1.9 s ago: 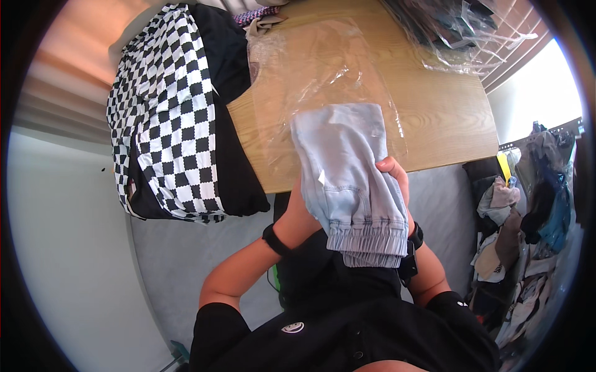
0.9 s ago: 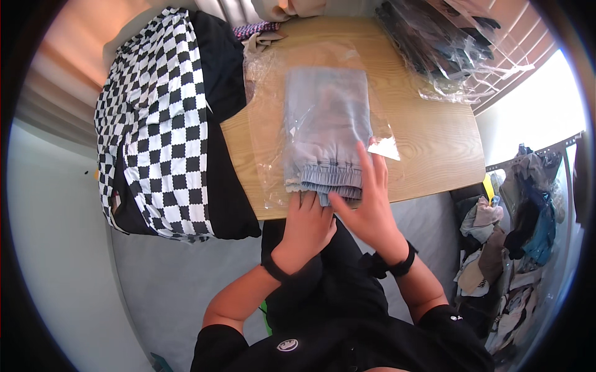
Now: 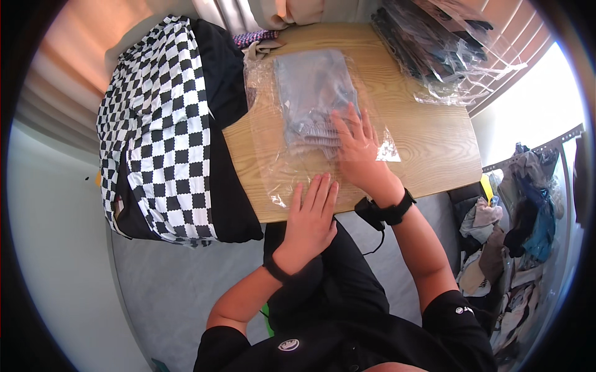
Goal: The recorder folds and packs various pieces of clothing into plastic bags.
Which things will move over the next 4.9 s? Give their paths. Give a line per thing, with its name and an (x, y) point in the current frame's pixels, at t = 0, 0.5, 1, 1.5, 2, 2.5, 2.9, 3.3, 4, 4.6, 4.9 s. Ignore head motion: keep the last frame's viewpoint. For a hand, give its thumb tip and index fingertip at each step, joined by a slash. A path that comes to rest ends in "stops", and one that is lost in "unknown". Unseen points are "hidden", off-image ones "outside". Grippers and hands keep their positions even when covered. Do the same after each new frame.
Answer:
light gray-blue folded pants: (317, 100) (318, 100) (326, 119) (351, 157) (420, 181) outside (445, 0) (443, 4) (443, 4) (443, 4) hidden
clear plastic bag: (317, 126) (318, 125) (329, 143) (347, 174) (417, 201) outside (449, 5) (448, 9) (448, 9) (448, 9) hidden
black-and-white checkered pants: (158, 130) (158, 130) (158, 130) (158, 130) (158, 130) (158, 130) (158, 130) (158, 130) (157, 133) (141, 186) (162, 178)
left hand: (335, 223)/(338, 184) (349, 187)/(341, 138) (354, 221)/(354, 184) (370, 271)/(387, 246) (302, 195)/(295, 179) (310, 173)/(302, 160) (314, 177)/(305, 164) (313, 175)/(304, 165) (205, 193)/(197, 191) (228, 310)/(234, 309) (180, 305)/(193, 310)
right hand: (349, 144)/(339, 115) (353, 233)/(345, 218) (368, 217)/(348, 216) (387, 216)/(375, 217) (456, 190)/(437, 181) unknown

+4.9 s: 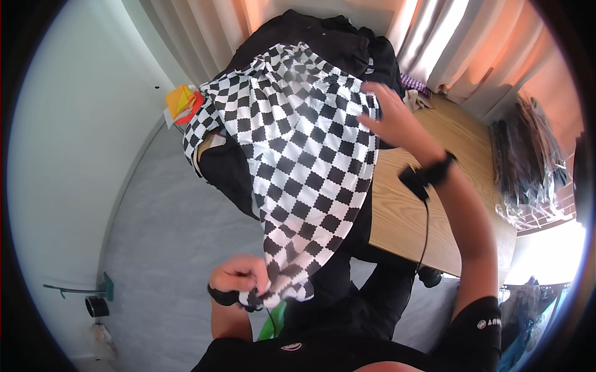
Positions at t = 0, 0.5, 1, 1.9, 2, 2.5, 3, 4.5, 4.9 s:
black-and-white checkered pants: (298, 149) (321, 133) (348, 192) (390, 226) (399, 227) (431, 239) (393, 290) (393, 213) (404, 217)
left hand: (252, 280)/(259, 289) (182, 220)/(183, 216) (337, 186)/(333, 190) (238, 132)/(232, 130) (236, 127)/(230, 124) (194, 109)/(195, 108) (188, 172)/(197, 160) (242, 75)/(235, 66) (234, 159)/(221, 142)
right hand: (365, 116)/(367, 88) (433, 101)/(430, 100) (516, 254)/(520, 249) (501, 234)/(499, 230) (517, 240)/(514, 232) (539, 274)/(541, 265) (542, 306)/(541, 301) (508, 243)/(509, 242) (503, 301)/(511, 300)

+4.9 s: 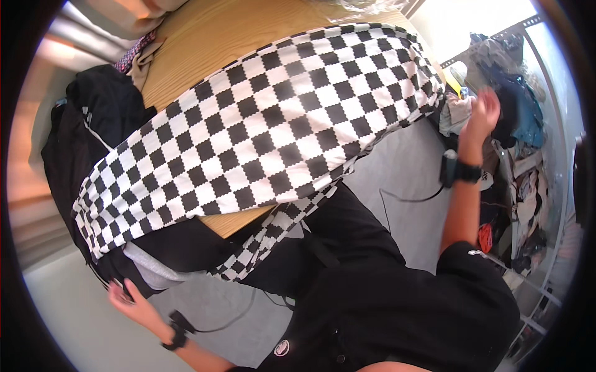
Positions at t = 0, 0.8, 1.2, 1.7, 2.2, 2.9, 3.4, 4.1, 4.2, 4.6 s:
black-and-white checkered pants: (275, 130) (264, 146) (298, 156) (331, 140) (320, 152) (328, 131) (284, 158) (286, 182) (276, 175) (239, 131)
left hand: (128, 279)/(116, 280) (229, 278)/(224, 274) (183, 323)/(189, 319) (268, 282)/(256, 271) (223, 318)/(226, 313) (233, 298)/(224, 296) (251, 285)/(236, 281) (156, 363)/(150, 368) (123, 354)/(115, 351) (102, 226)/(99, 224)
right hand: (468, 97)/(477, 89) (434, 119)/(425, 109) (472, 105)/(461, 98) (476, 96)/(460, 91) (482, 85)/(466, 81) (481, 80)/(468, 75) (478, 87)/(470, 77) (469, 69)/(467, 53) (467, 50)/(459, 42) (413, 27)/(413, 31)

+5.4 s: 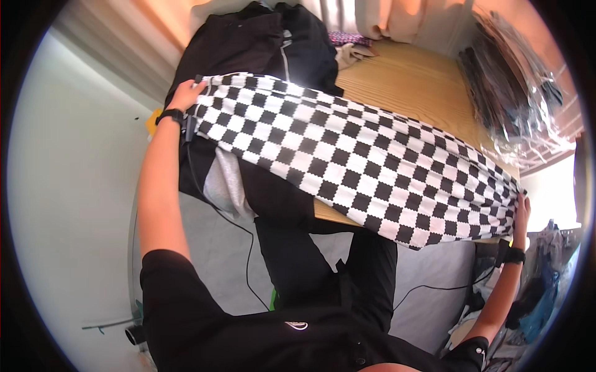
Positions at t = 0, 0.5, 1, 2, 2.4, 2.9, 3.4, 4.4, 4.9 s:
black-and-white checkered pants: (354, 158) (356, 158) (358, 161) (375, 166) (374, 167) (374, 175) (353, 165) (357, 163) (354, 158)
left hand: (207, 81)/(199, 88) (203, 74)/(202, 81) (190, 99)/(189, 100) (293, 88)/(291, 84) (310, 97)/(308, 93) (305, 100)/(306, 90) (209, 165)/(221, 158) (202, 115)/(221, 100) (185, 101)/(200, 92)
right hand: (521, 192)/(517, 196) (525, 189)/(522, 197) (524, 194)/(523, 198) (483, 168)/(485, 161) (486, 159)/(487, 156) (478, 173)/(481, 161) (488, 263)/(492, 248) (486, 220)/(480, 207) (473, 223)/(465, 210)

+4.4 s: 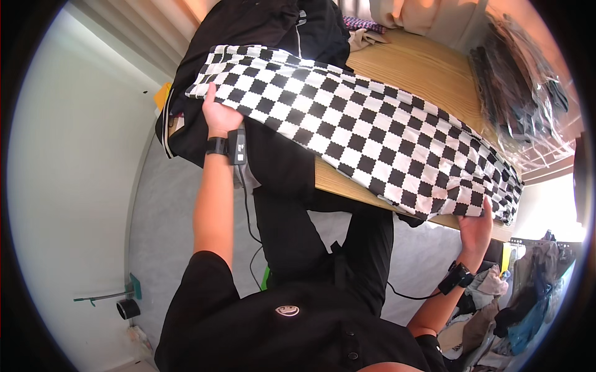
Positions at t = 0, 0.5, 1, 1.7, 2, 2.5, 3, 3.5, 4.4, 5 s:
black-and-white checkered pants: (363, 132) (361, 129) (362, 133) (415, 154) (416, 155) (425, 154) (354, 121) (354, 127) (406, 109) (410, 108)
left hand: (217, 80)/(235, 68) (199, 70)/(214, 63) (194, 62)/(206, 56) (390, 161)/(402, 136) (384, 161)/(401, 146) (399, 173)/(406, 146) (346, 208)/(351, 208) (291, 116)/(284, 97) (372, 191)/(400, 173) (378, 190)/(400, 169)
right hand: (488, 200)/(483, 186) (476, 201)/(468, 188) (471, 212)/(472, 195) (506, 206)/(505, 192) (503, 205)/(503, 190) (527, 199)/(524, 180) (332, 153)/(332, 121) (390, 200)/(382, 170) unknown

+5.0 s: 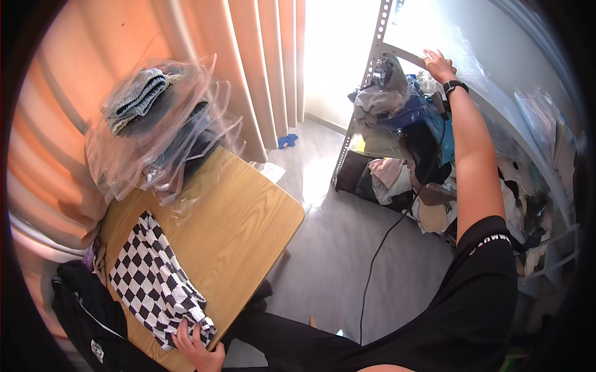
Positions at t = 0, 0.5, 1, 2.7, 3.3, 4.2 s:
black-and-white checkered pants: (158, 279) (159, 279) (158, 280) (160, 297) (160, 297) (211, 330)
clear plastic bag: hidden (460, 51) (459, 50) (190, 341) (119, 292) (119, 292)
left hand: (217, 338)/(199, 323) (217, 338)/(199, 324) (219, 338)/(200, 325) (219, 344)/(213, 326) (197, 352)/(185, 346) outside/(245, 347)
right hand: (427, 56)/(430, 48) (428, 56)/(429, 53) (431, 58)/(429, 53) outside (216, 312)/(196, 303) (249, 349)/(232, 323)

